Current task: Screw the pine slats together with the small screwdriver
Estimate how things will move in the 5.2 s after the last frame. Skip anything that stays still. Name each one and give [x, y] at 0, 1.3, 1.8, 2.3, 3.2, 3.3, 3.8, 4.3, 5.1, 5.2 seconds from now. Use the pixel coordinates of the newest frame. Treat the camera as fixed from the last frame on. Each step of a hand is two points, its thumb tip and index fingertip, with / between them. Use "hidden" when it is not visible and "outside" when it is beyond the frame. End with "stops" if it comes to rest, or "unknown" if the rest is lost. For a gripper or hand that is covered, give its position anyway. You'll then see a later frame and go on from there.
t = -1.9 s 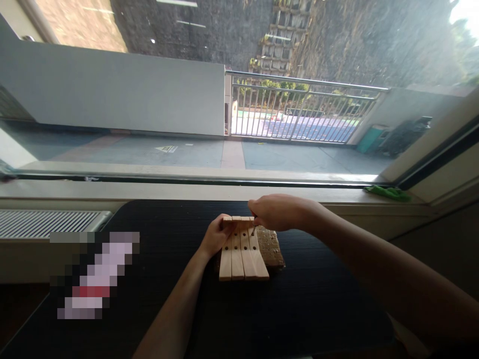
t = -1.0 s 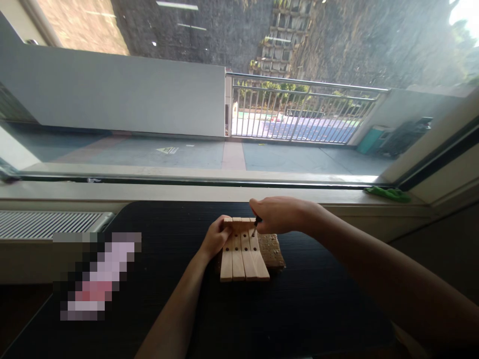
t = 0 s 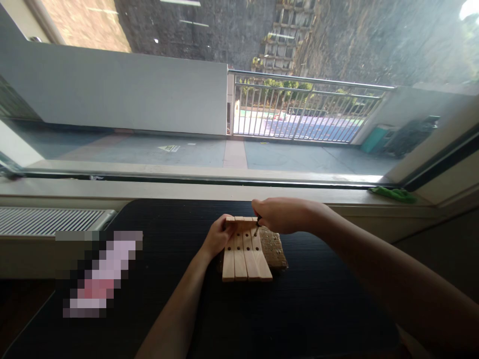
right hand: [263, 221]/[257, 222] [267, 222]/[256, 221] [266, 221]/[257, 222] [265, 220]/[257, 220] [263, 220]/[256, 220] [263, 220]/[256, 220] [261, 220]/[256, 212] [258, 221]/[256, 221] [252, 218]/[260, 216] [251, 217]/[260, 215]

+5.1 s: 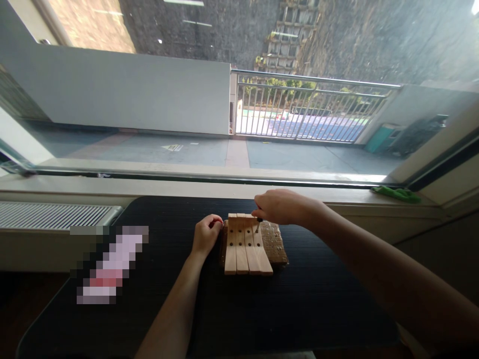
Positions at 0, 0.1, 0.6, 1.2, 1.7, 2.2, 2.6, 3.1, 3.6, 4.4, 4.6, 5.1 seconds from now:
left hand: [218, 223]/[223, 225] [219, 223]/[224, 225] [216, 215]/[219, 216] [213, 213]/[209, 219] [226, 218]/[226, 217] [232, 222]/[230, 220] stops

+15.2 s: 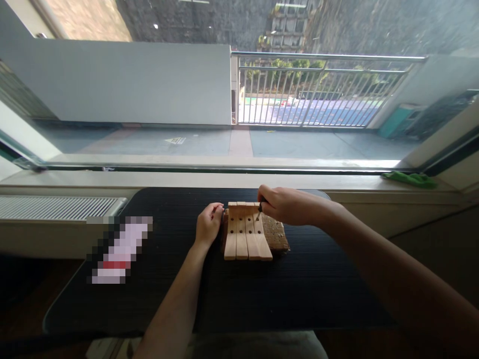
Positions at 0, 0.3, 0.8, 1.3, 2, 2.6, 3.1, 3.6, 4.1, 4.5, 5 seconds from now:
small black-handled screwdriver: [261, 206] [260, 207] [259, 207] [259, 207] [259, 208] [259, 207] [260, 208] [259, 207] [262, 213] [264, 216] [264, 222]
pine slat assembly with rough brown base: [249, 232] [249, 232] [249, 232] [249, 232] [249, 232] [249, 232] [249, 232] [249, 231] [251, 239] [252, 244] [254, 249]
left hand: [221, 206]/[224, 207] [224, 209]/[228, 211] [225, 211]/[229, 209] [214, 206]/[215, 208] [210, 203]/[210, 211] [223, 209]/[223, 210] [232, 213]/[232, 209] [232, 215]/[232, 206] [234, 220]/[234, 211] [240, 222]/[238, 208] [243, 220]/[245, 216]
right hand: [263, 205]/[263, 207] [261, 206]/[262, 207] [260, 204]/[261, 205] [260, 202]/[263, 205] [259, 203]/[263, 206] [258, 201]/[261, 202] [256, 203]/[262, 201] [253, 205]/[261, 201] [253, 206]/[264, 209] [253, 210]/[268, 212] [261, 219]/[263, 218]

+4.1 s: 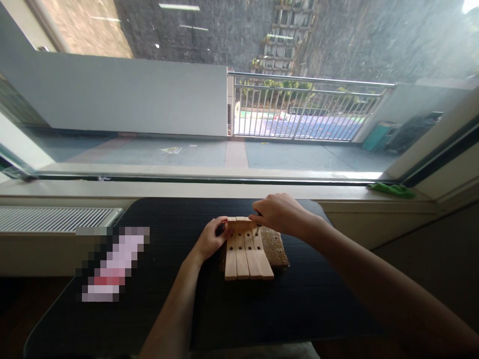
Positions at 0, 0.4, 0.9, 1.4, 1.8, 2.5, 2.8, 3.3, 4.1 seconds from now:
small black-handled screwdriver: [260, 222] [261, 226] [262, 231] stops
pine slat assembly with rough brown base: [249, 248] [251, 254] [253, 258] stops
left hand: [232, 230]/[232, 221] [238, 232]/[236, 218] [241, 230]/[243, 226] [240, 231]/[243, 227] [242, 232]/[243, 226] [245, 234]/[241, 229] stops
right hand: [251, 216]/[262, 219] [251, 219]/[265, 222] [259, 228]/[261, 228] [266, 228]/[267, 234] [272, 233]/[270, 241] [264, 229]/[267, 235] [263, 229]/[268, 234] [263, 229]/[268, 233] [261, 228]/[270, 227]

